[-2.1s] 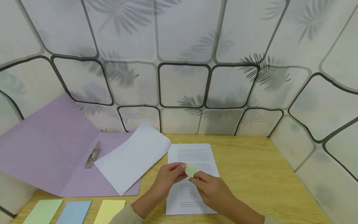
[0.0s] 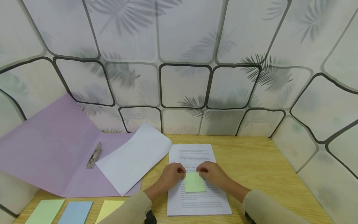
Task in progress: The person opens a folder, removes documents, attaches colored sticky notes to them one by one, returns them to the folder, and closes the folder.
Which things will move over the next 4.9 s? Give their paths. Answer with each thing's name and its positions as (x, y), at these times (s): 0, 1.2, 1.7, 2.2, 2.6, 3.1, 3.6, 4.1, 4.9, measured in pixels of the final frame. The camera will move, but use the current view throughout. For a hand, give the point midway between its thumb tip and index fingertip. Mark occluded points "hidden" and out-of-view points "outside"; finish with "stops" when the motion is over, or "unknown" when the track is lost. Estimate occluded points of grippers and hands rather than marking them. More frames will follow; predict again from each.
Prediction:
left hand: (185, 174) (183, 172) (161, 161) (115, 154) (106, 158) (106, 161) (108, 159) (111, 150) (153, 161)
right hand: (198, 172) (202, 171) (211, 165) (212, 167) unknown

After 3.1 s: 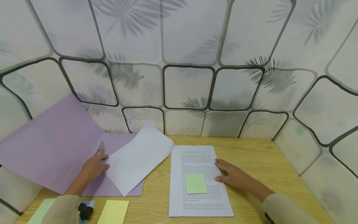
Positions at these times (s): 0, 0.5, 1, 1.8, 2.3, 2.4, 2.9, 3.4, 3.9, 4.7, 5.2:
left hand: (108, 161) (111, 159) (114, 150) (156, 162) (180, 172) (183, 175) (199, 184) (215, 193) (190, 174) (173, 167) (172, 168)

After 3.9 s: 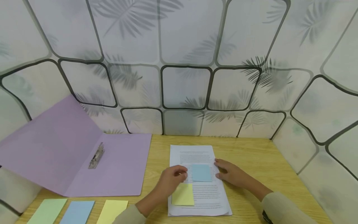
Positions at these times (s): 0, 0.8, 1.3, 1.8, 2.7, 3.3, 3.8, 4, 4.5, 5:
stapled white printed document: (197, 180) (197, 180) (196, 181) (198, 182) (194, 176) (194, 173) (200, 174) stops
left hand: (188, 173) (171, 167) (170, 167) (172, 168) (167, 167) (165, 164) (116, 164) (87, 168) (47, 179) (60, 175)
right hand: (214, 168) (214, 169) (214, 170) (214, 170) (215, 165) (215, 165) (222, 166) stops

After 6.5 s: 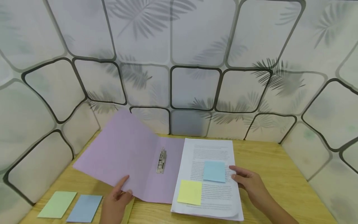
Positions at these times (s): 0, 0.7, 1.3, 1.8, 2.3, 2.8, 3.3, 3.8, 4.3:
purple clip folder: (151, 167) (174, 174) (174, 174) (175, 161) (177, 173) (177, 175) stops
left hand: (131, 184) (152, 193) (154, 193) (178, 171) (176, 174) (176, 165) (183, 151) (182, 154) (179, 163)
right hand: (230, 170) (231, 171) (229, 174) (230, 174) (228, 176) stops

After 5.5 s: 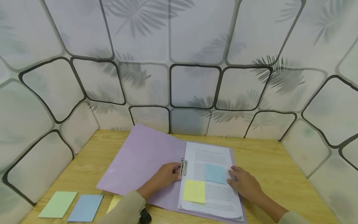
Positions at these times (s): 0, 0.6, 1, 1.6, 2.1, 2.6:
purple clip folder: (173, 185) (173, 185) (172, 172) (170, 172) (173, 173) (205, 167)
left hand: (181, 171) (166, 161) (119, 151) (111, 166) (146, 164) (205, 188)

